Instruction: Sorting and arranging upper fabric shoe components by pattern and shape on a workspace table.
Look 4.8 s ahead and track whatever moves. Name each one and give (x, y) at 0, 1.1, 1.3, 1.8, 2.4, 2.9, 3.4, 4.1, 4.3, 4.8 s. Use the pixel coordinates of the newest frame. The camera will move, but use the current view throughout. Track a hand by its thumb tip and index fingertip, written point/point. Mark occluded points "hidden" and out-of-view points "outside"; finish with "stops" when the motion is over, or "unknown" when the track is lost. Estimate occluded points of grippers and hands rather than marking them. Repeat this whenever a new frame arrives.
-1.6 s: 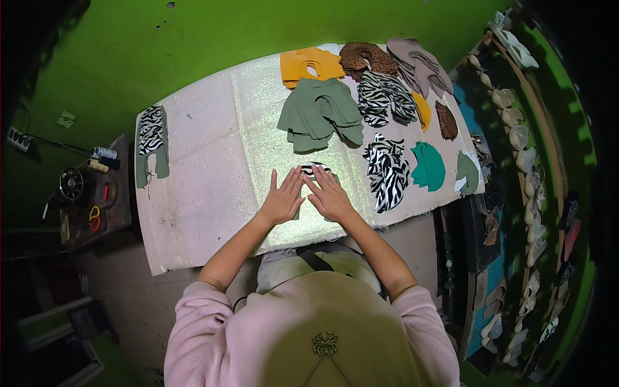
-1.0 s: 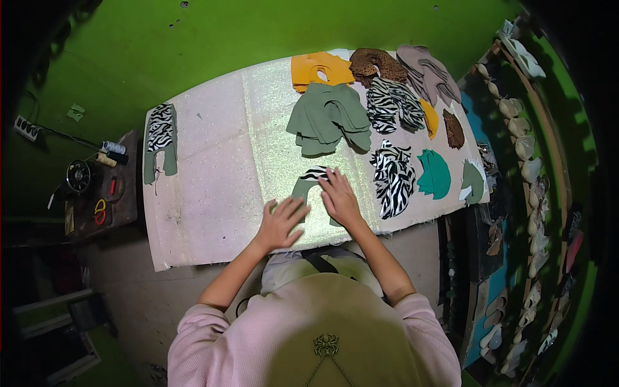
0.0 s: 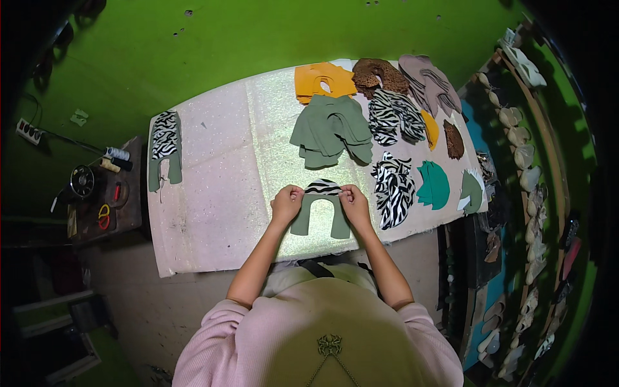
green shoe upper with zebra toe piece: (321, 198) (182, 200) (173, 193) (173, 167) (173, 164) (168, 164) stops
left hand: (302, 192)/(300, 191) (176, 202)/(177, 202) (168, 194)/(169, 193) (166, 169)/(167, 169) (167, 168)/(162, 166) (167, 186)/(158, 174) (216, 179)/(214, 171) (311, 164)/(309, 157) (317, 149)/(314, 141) (320, 137)/(309, 122)
right hand: (338, 193)/(340, 189) (197, 186)/(198, 180) (188, 182)/(190, 174) (185, 159)/(189, 151) (188, 163)/(186, 156) (190, 175)/(184, 153) (232, 181)/(231, 174) (344, 158)/(346, 145) (346, 155)/(345, 145) (346, 123)/(340, 111)

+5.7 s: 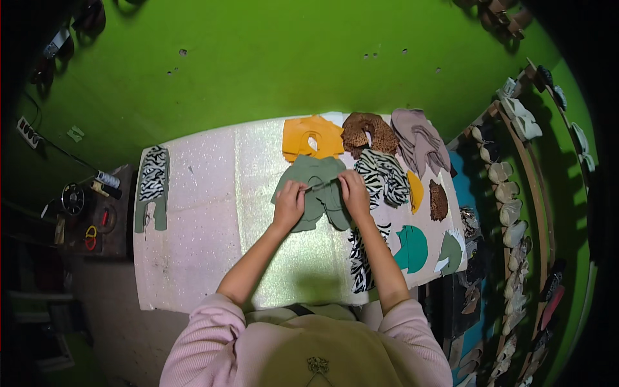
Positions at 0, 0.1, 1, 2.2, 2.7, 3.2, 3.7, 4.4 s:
green U-shaped fabric piece: (319, 187) (321, 190) (289, 266) stops
zebra-print toe piece: hidden hidden hidden (365, 277) (363, 277) (347, 271) (291, 251) (287, 248)
left hand: (302, 190)/(304, 185) (302, 194)/(304, 188) (273, 265)/(274, 249) (360, 277)/(378, 260) (362, 277)/(374, 270) (336, 267)/(337, 260) (280, 253)/(278, 247) (275, 250)/(272, 247)
right hand: (341, 180)/(341, 177) (344, 184)/(345, 179) (312, 248)/(317, 244) (364, 279)/(377, 271) (364, 278)/(371, 271) (353, 277)/(355, 271) (305, 252)/(304, 246) (297, 247)/(296, 242)

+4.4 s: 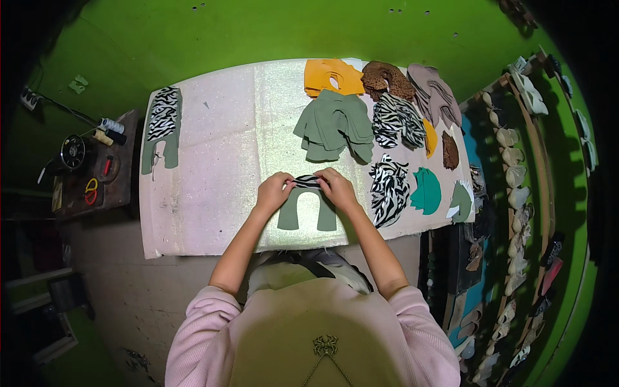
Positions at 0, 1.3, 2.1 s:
left hand: (294, 184)/(291, 180) (293, 185)/(294, 175) (300, 199)/(304, 183)
right hand: (318, 181)/(317, 175) (319, 185)/(315, 167) (303, 195)/(311, 174)

